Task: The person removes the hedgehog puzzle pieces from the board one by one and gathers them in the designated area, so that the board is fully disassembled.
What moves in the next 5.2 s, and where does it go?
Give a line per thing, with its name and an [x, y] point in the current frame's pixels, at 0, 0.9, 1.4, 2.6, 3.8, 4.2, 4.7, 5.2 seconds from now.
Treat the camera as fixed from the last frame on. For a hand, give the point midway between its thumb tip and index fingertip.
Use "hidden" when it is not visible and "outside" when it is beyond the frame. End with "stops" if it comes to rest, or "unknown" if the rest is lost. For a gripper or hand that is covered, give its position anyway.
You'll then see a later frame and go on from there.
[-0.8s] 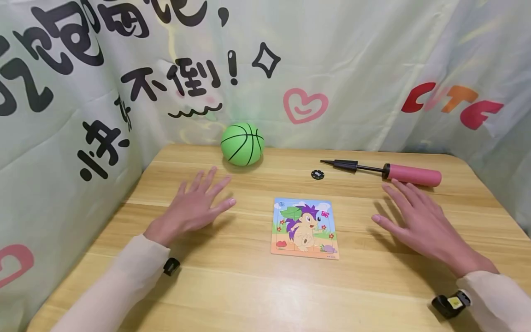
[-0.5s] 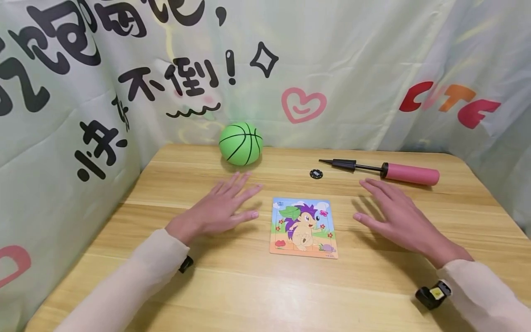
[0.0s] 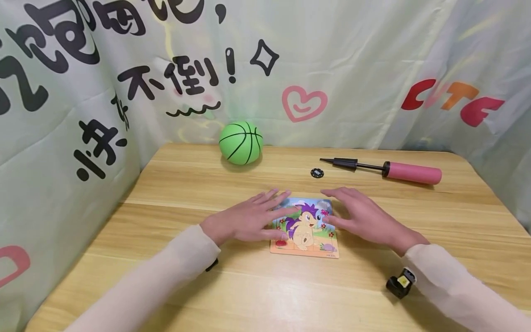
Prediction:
puzzle piece with cloud and pink butterfly: [322, 209] [322, 209] [322, 209] [326, 201] [403, 207] stops
left hand: [299, 224] [308, 236] stops
right hand: [327, 206] [319, 213] [318, 212] [327, 197] [411, 201] [412, 204] [391, 197] [323, 203]

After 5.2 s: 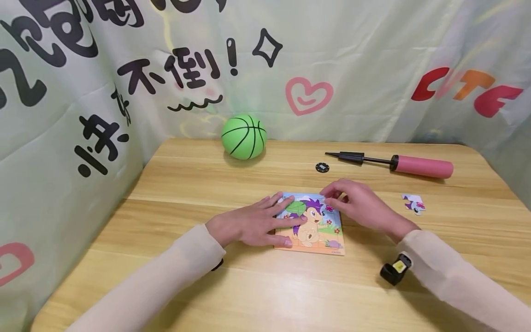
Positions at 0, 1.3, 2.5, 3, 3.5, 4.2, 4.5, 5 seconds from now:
puzzle piece with purple spikes and green leaf: [308, 203] [307, 203] [368, 190] [382, 201] stops
right hand: [328, 199] [323, 203] [385, 192] [397, 199] [402, 198] [397, 198] [384, 194] [318, 202]

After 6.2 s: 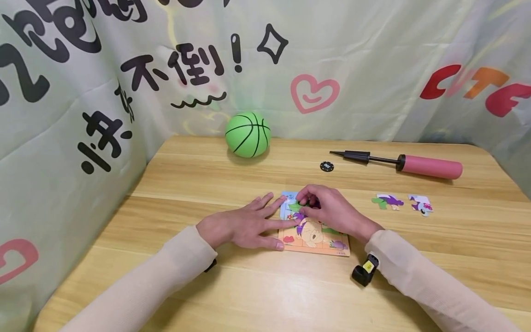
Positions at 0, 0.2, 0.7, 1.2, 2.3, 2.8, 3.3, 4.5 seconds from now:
blue corner puzzle piece with green leaf: [291, 201] [291, 201] [327, 197] [356, 198] stops
right hand: [304, 207] [305, 204] [338, 199] [367, 200] [370, 202] [353, 211] [340, 221] [347, 212]

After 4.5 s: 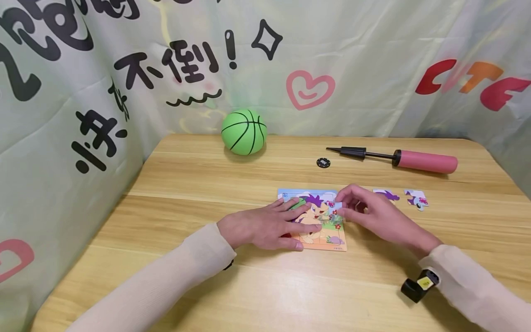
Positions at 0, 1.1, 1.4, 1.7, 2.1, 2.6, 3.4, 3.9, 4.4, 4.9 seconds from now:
puzzle piece with hedgehog mouth and red flower: [331, 214] [428, 223] stops
beige hedgehog body puzzle piece: [309, 219] [309, 219] [309, 219] [309, 219] [309, 219] [309, 219] [309, 219] [301, 219] [300, 215] [358, 209]
right hand: [343, 209] [441, 217] [437, 220] [436, 220] [437, 219] [416, 206] [323, 210] [311, 213] [313, 210] [371, 207]

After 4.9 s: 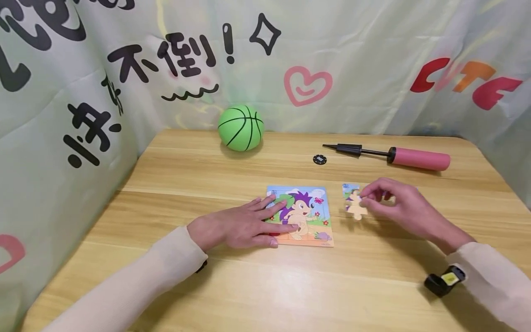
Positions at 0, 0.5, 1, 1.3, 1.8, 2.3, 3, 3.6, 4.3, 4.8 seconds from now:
beige hedgehog body puzzle piece: [355, 206] [386, 219] stops
puzzle piece with purple spikes and red flower: hidden hidden hidden hidden hidden [277, 215] [278, 215] [319, 203] [355, 216] [356, 219]
right hand: [367, 203] [399, 214] [397, 217] [398, 216] [374, 210] [312, 210] [294, 214] [334, 204] [373, 218] [374, 221]

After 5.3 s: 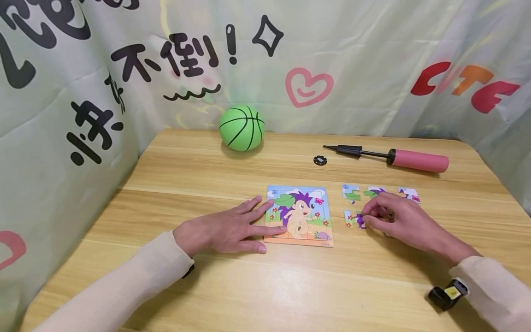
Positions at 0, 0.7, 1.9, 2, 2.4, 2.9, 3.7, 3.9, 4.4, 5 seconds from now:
orange and green corner puzzle piece: [319, 232] [319, 232] [322, 231] [323, 231] [321, 229] [388, 230] [434, 251] [431, 252] [431, 252] hidden
left hand: [278, 241] [296, 242] [302, 249] unknown
right hand: [369, 219] [321, 226] [324, 231] [325, 232] [328, 229] [399, 222] [442, 247] [440, 249] [440, 248] [378, 229]

